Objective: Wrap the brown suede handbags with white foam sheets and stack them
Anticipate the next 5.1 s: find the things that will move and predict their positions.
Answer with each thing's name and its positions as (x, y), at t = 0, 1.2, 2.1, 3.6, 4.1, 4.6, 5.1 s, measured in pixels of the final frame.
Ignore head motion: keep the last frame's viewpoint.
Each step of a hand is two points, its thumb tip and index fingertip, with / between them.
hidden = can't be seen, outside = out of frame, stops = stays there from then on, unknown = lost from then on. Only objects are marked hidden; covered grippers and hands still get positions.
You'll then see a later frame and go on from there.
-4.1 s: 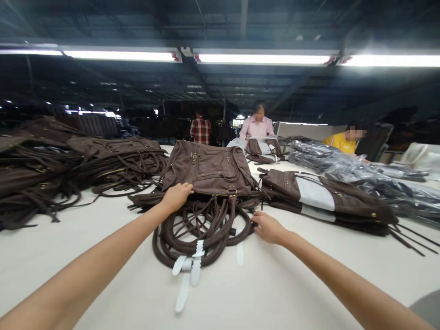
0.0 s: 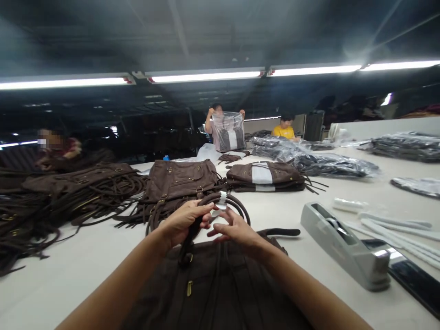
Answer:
brown suede handbag: (217, 293) (240, 290) (238, 295) outside outside (235, 315) outside
left hand: (219, 203)/(211, 211) (247, 199)/(240, 197) (247, 216)/(238, 215) (129, 311)/(131, 325) unknown
right hand: (213, 226)/(211, 211) (244, 220)/(235, 225) (250, 184)/(248, 188) unknown

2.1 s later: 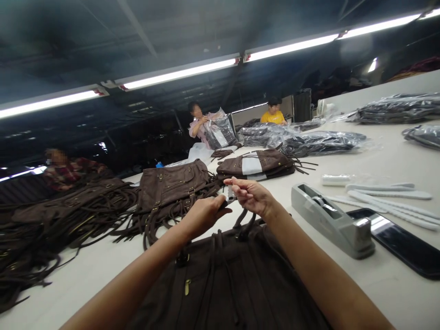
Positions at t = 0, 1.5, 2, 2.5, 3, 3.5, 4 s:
brown suede handbag: (223, 289) outside outside (220, 309) outside outside outside
left hand: (230, 211)/(222, 210) (120, 324)/outside unknown

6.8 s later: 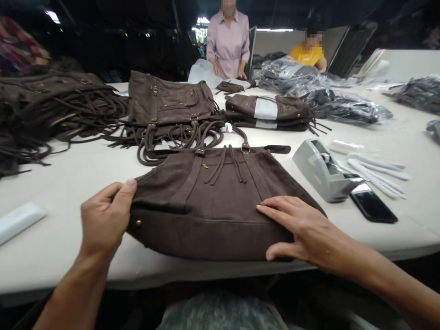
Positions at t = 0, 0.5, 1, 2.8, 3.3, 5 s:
brown suede handbag: (220, 202) (221, 205) (219, 207) (222, 213) (211, 213) (210, 215)
left hand: (136, 183)/(131, 202) (124, 184)/(121, 208) (141, 203)/(135, 224) (177, 207)/(174, 208) (168, 209)/(163, 200) (98, 218)/(106, 200)
right hand: (268, 255)/(257, 209) (257, 254)/(262, 232) (246, 240)/(241, 213) (312, 268)/(343, 227) (258, 218)/(265, 201) unknown

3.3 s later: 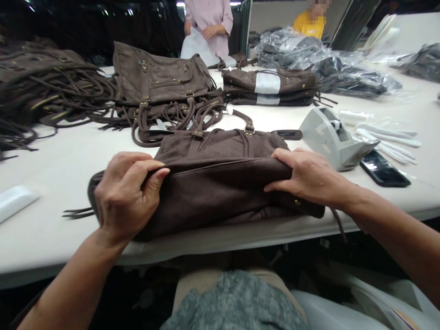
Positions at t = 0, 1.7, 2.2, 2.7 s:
left hand: (169, 175)/(162, 165) (87, 179)/(96, 166) (146, 202)/(144, 178) (129, 172)/(118, 166)

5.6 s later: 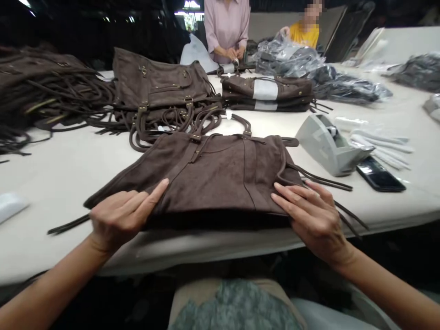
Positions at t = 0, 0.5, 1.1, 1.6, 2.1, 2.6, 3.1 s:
brown suede handbag: (210, 179) (217, 176) (207, 176) (215, 179) (219, 170) (222, 169) (227, 165)
left hand: (153, 193)/(169, 181) (161, 209)/(172, 187) (164, 219)/(174, 185) (176, 217)/(180, 184) (179, 218)/(180, 185) (172, 194)/(171, 194) (174, 189)/(176, 185)
right hand: (292, 207)/(274, 197) (279, 221)/(272, 187) (291, 217)/(273, 190) (278, 213)/(268, 190) (288, 181)/(283, 179) (260, 212)/(257, 166) (266, 209)/(259, 169)

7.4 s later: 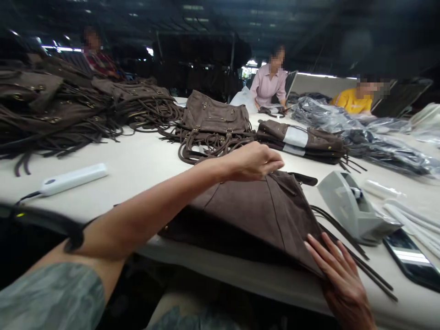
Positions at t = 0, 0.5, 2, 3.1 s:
brown suede handbag: (247, 211) (238, 205) (272, 196) (256, 186)
left hand: (280, 171)/(280, 171) (265, 255)/(285, 243) (305, 246)/(300, 249) (294, 242)/(310, 213)
right hand: (329, 275)/(309, 249) (332, 278)/(315, 239) (334, 263)/(340, 265) (300, 202)/(298, 192)

